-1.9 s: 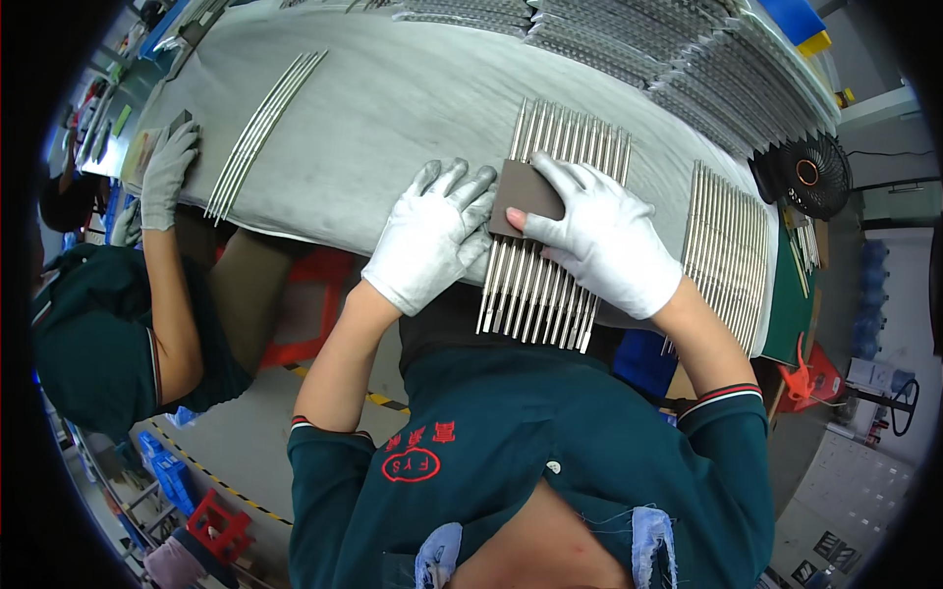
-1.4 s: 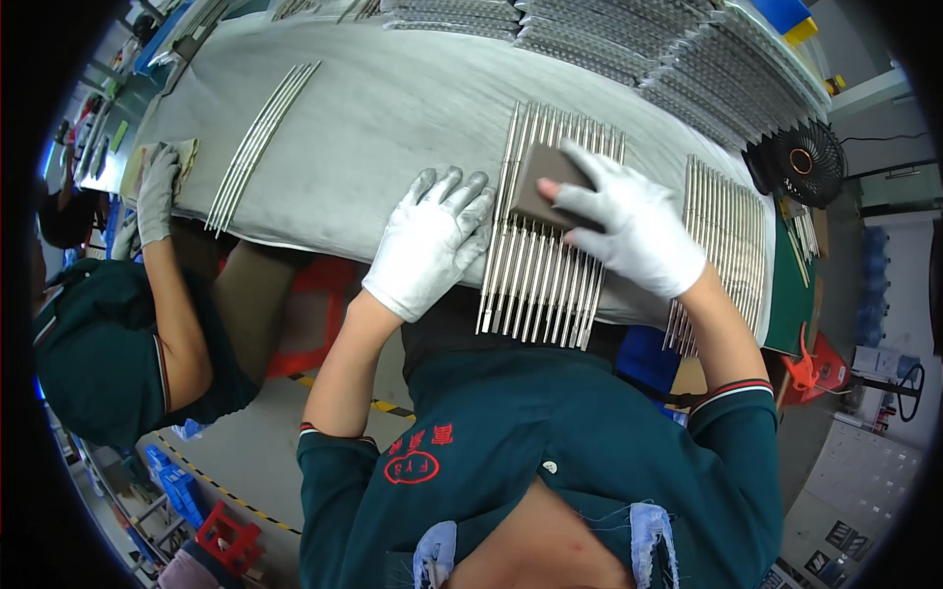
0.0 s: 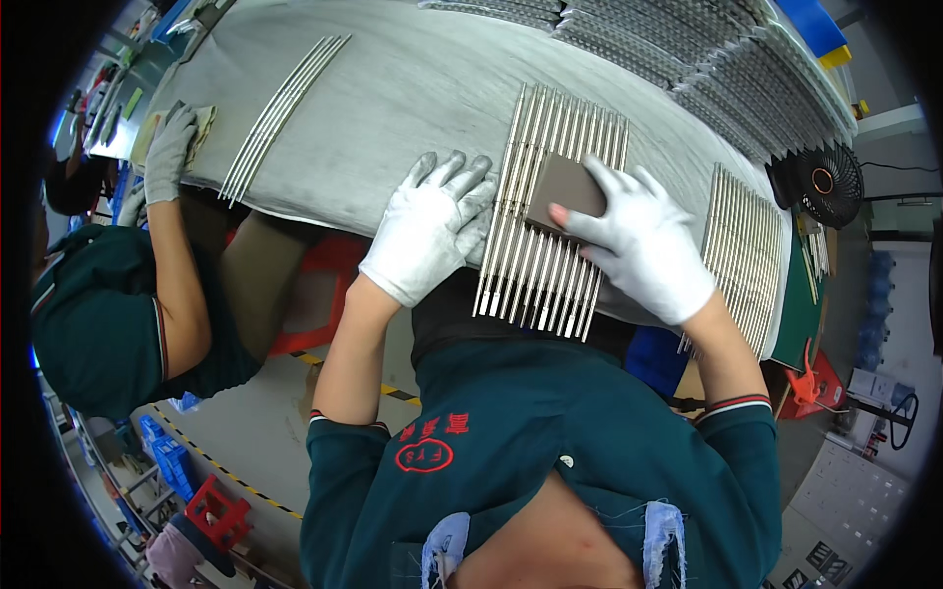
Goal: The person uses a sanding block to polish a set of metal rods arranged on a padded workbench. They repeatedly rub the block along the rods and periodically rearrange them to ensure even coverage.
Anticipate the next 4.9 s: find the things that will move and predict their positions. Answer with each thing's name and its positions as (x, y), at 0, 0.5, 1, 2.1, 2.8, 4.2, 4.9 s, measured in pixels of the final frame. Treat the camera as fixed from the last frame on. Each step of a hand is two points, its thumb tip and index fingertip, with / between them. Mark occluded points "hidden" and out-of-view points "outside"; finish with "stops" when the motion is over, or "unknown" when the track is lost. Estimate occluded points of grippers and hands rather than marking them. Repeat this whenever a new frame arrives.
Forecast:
brown sanding block: (567, 196) (600, 184) (612, 214) (746, 232) stops
set of shiny metal rods: (553, 208) (567, 210) (586, 217) (588, 218) (536, 205) (530, 207) (567, 213)
left hand: (479, 222)/(489, 183) (538, 236)/(534, 173) (505, 243)/(523, 193) (575, 227)/(577, 172) (501, 193)/(493, 139) (452, 148)/(437, 94) (452, 145)/(438, 95)
right hand: (589, 248)/(554, 212) (615, 234)/(589, 188) (633, 262)/(600, 230) (663, 257)/(673, 194) (563, 196)/(559, 121) (495, 202)/(476, 137) (557, 234)/(533, 185)

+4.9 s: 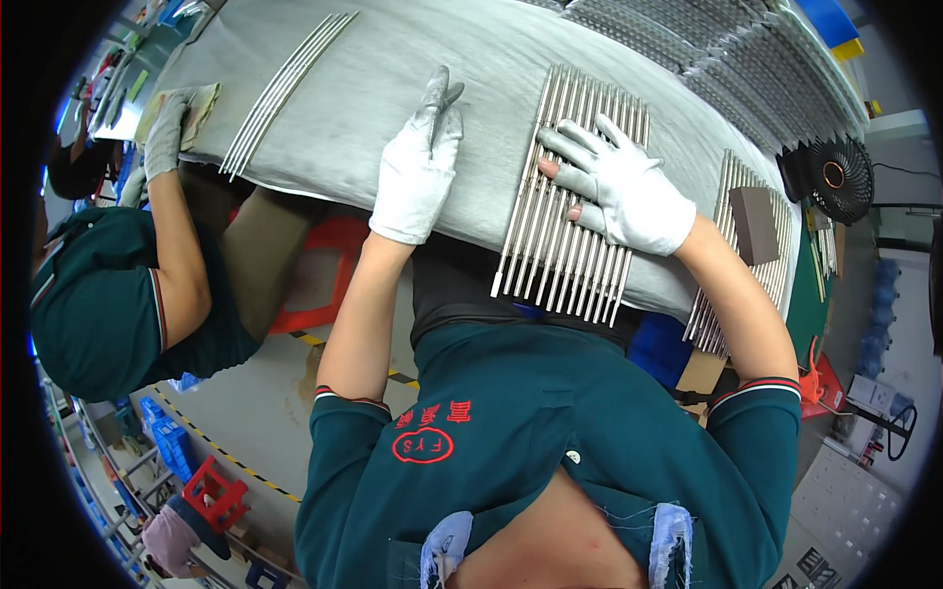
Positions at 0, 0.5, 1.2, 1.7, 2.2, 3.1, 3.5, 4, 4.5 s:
set of shiny metal rods: (575, 191) (533, 180) (566, 184) (567, 182) (570, 185) (529, 181) stops
left hand: (458, 118)/(445, 68) (446, 122)/(438, 69) (519, 304)/(490, 196) (507, 304)/(488, 200) (592, 337)/(620, 263) (530, 316)/(570, 263) (529, 313)/(566, 262) stops
right hand: (563, 212)/(541, 162) (471, 181)/(450, 135) (570, 6)/(533, 18) (591, 3)/(549, 16) (616, 19)/(576, 27) (482, 128)/(462, 74) (542, 157)/(521, 95) (518, 149)/(496, 89) (598, 174)/(584, 106)

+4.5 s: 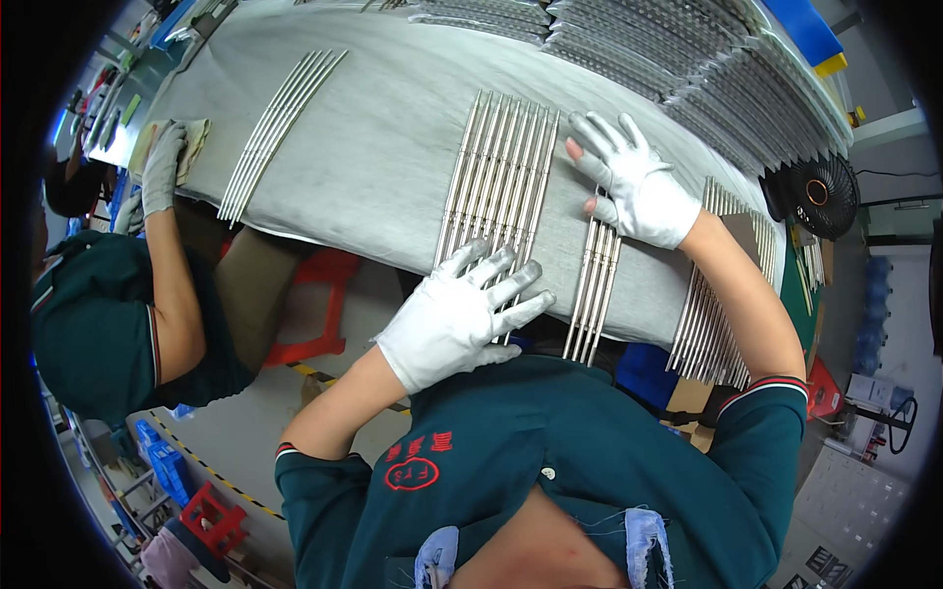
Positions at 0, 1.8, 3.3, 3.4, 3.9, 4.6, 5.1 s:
set of shiny metal rods: (508, 221) (544, 226) (575, 231) (576, 229) (573, 232) (572, 232) (565, 232)
left hand: (517, 349)/(548, 294) (471, 340)/(472, 267) (557, 355)/(559, 244) (560, 356)/(563, 244) (516, 336)/(515, 227) (538, 340)/(540, 239) (574, 365)/(588, 264)
right hand: (579, 211)/(564, 142) (523, 164)/(508, 96) (710, 253)/(738, 205) (710, 257)/(741, 211) (710, 263)/(736, 230) stops

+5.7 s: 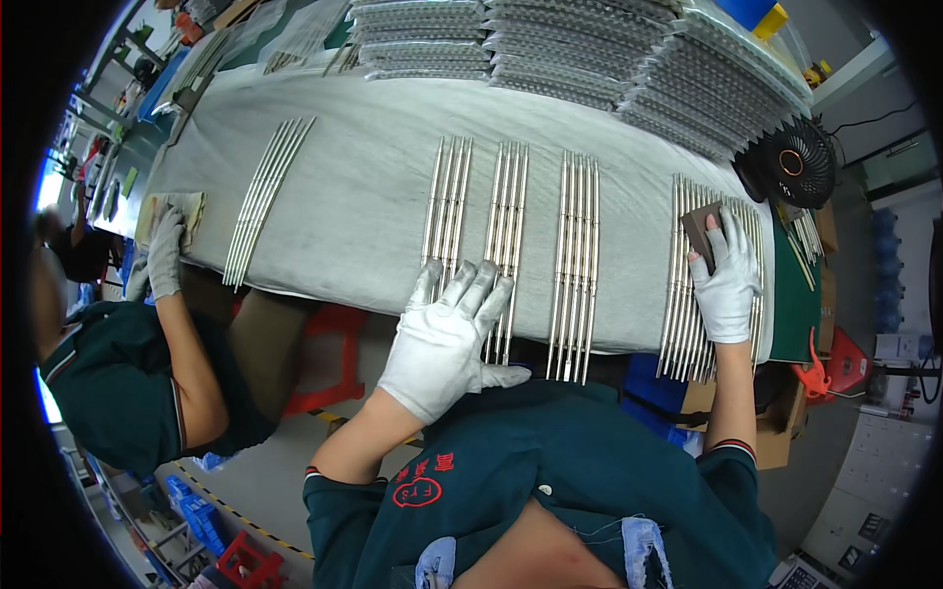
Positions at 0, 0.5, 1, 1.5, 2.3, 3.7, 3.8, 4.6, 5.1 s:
set of shiny metal rods: (507, 253) (530, 256) (494, 251) (498, 252) (500, 254) (498, 257) (495, 256) stops
left hand: (521, 377)/(505, 276) (560, 386)/(558, 284) (553, 378)/(545, 280) (574, 390)/(587, 300) (591, 392)/(606, 303) (553, 391)/(567, 310) (540, 386)/(548, 302) (578, 350)/(579, 259) (545, 344)/(542, 253)

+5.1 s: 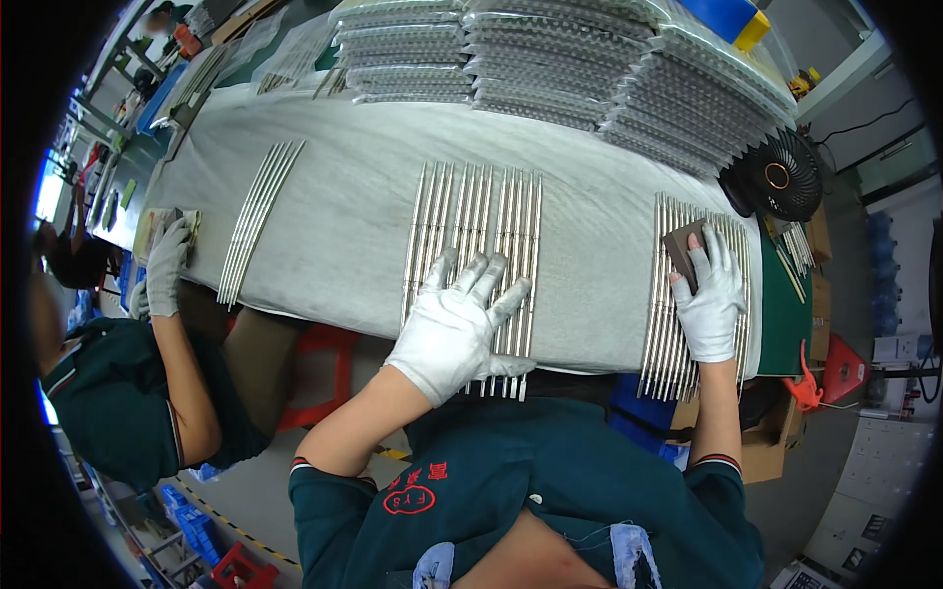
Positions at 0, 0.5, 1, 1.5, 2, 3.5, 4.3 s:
set of shiny metal rods: (471, 275) (476, 277) (489, 278) (490, 279) (502, 280) (507, 280) (484, 275)
left hand: (526, 365)/(523, 276) (547, 380)/(549, 286) (521, 350)/(499, 260) (513, 356)/(495, 266) (520, 362)/(506, 268) (532, 353)/(514, 262) (536, 364)/(521, 272)

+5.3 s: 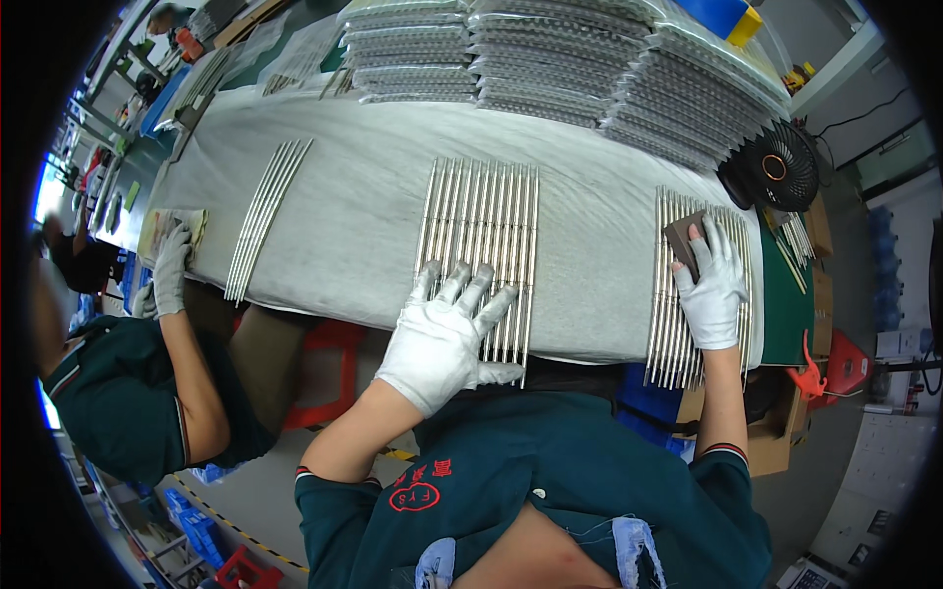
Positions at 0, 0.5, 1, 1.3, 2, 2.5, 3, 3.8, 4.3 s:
set of shiny metal rods: (476, 265) (477, 265) (492, 270) (502, 272) (523, 274) (526, 270) (495, 268) (504, 269) (515, 269)
left hand: (516, 374)/(506, 286) (552, 374)/(548, 286) (482, 333)/(454, 249) (528, 353)/(512, 262) (519, 328)/(497, 243) (550, 351)/(531, 260) (500, 343)/(467, 257) (508, 370)/(476, 281) (524, 380)/(500, 289)
right hand: (677, 266)/(694, 228) (676, 266)/(694, 229) (677, 266)/(694, 229) (676, 265)/(693, 228) (676, 267)/(694, 227) (554, 370)/(553, 281) (507, 373)/(482, 292) (522, 397)/(490, 320) (542, 399)/(514, 326)

